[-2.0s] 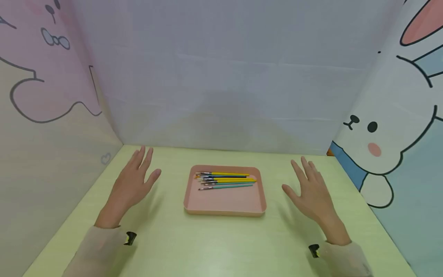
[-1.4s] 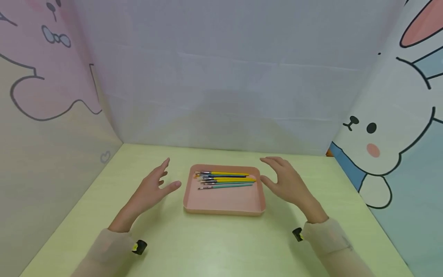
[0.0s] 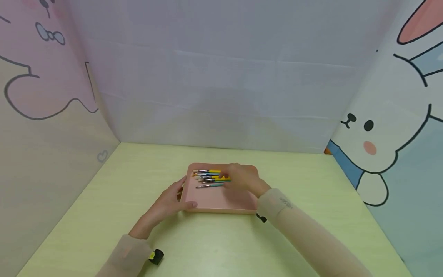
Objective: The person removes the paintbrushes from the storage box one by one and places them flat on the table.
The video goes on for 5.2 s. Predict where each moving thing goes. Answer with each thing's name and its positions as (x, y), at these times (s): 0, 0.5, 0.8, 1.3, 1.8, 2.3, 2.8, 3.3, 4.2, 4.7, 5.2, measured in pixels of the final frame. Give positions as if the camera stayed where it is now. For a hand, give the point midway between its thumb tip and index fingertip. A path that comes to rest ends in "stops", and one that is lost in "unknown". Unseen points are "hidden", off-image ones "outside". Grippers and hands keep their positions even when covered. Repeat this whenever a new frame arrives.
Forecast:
teal paintbrush: (221, 185) (219, 185) (219, 185) (219, 185) (219, 186) (218, 183) (228, 170) (242, 163) (276, 166) (286, 172) (288, 177)
right hand: (221, 182) (219, 183) (219, 184) (220, 186) (220, 186) (220, 183) (227, 173) (242, 166) (276, 168) (285, 174) (286, 177)

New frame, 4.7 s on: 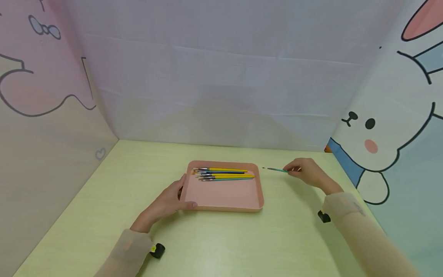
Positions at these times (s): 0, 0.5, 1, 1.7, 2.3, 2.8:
teal paintbrush: (287, 171) (288, 176) (289, 179) stops
right hand: (286, 173) (286, 176) (286, 178) (282, 170) (248, 164) (224, 165)

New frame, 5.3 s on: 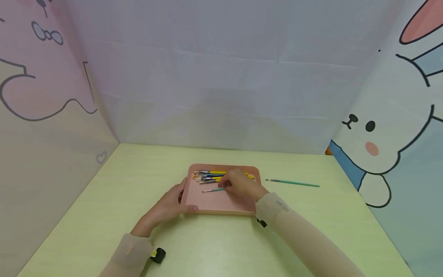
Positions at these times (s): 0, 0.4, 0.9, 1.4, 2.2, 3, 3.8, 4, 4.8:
teal paintbrush: (224, 189) (225, 189) (225, 183) (230, 179) (277, 182) (284, 190) (292, 191) stops
right hand: (220, 189) (220, 188) (224, 182) (238, 174) (280, 180) (286, 186) (259, 174) (242, 175) (231, 180)

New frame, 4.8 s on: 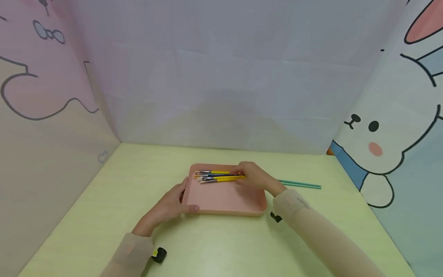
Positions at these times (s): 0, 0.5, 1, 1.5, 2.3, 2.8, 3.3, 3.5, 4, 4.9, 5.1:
wide yellow paintbrush: (228, 179) (227, 178) (227, 180) (228, 181) (250, 168) (286, 170) (310, 174) (316, 179) (320, 187) (314, 187) (326, 191)
right hand: (232, 178) (227, 178) (224, 180) (223, 181) (243, 169) (271, 170) (290, 174) (294, 178) (296, 186) (293, 183) (292, 181)

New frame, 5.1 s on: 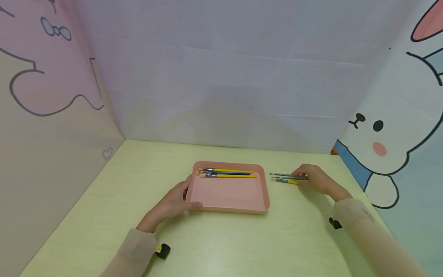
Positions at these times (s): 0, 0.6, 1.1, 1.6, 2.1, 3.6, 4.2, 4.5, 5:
yellow paintbrush: (228, 176) (228, 176) (228, 176) (228, 176) (220, 176) (228, 168) (252, 165) (275, 166) (295, 178)
right hand: (293, 180) (264, 163) (235, 158) (221, 169) (217, 174) (221, 169) (246, 166) (269, 168) (289, 180)

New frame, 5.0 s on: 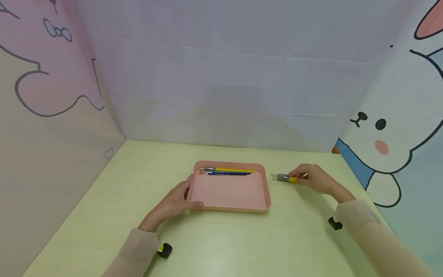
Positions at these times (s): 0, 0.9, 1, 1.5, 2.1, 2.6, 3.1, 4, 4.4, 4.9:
yellow paintbrush: (297, 178) (305, 181) (305, 181) (309, 179) stops
right hand: (291, 179) (295, 182) (295, 181) (285, 171) (239, 158) (218, 165) (217, 172) (215, 176) (217, 174) (223, 166)

